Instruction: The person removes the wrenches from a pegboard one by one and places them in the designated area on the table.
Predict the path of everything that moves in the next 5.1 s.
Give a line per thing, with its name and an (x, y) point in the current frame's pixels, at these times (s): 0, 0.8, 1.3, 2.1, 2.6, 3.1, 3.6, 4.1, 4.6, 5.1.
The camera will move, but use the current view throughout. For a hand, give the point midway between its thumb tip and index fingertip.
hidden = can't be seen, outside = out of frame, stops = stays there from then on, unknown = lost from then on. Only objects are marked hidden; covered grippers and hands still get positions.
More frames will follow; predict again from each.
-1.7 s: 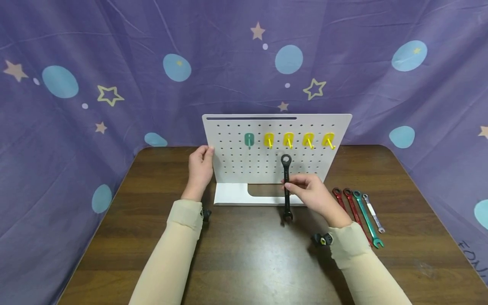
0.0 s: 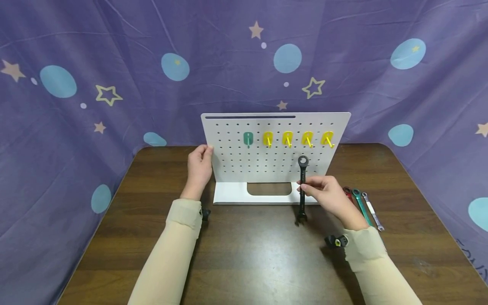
black wrench: (303, 189) (313, 191) (321, 193) (338, 195) (348, 198) (361, 201) (372, 206) (382, 212) (389, 218) (392, 220)
right hand: (294, 185) (305, 187) (313, 189) (329, 190) (340, 193) (354, 195) (365, 199) (373, 204) (380, 210) (383, 211)

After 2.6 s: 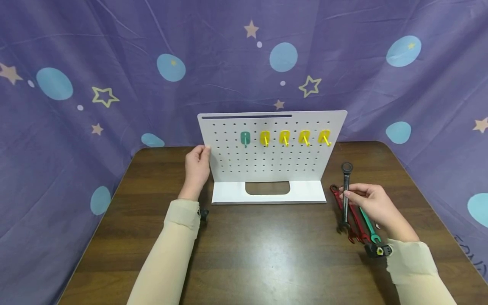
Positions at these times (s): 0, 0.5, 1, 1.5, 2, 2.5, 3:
black wrench: (345, 197) (359, 199) (370, 204) (380, 210) (387, 216) stops
right hand: (338, 191) (352, 193) (362, 197) (371, 202) (378, 208) stops

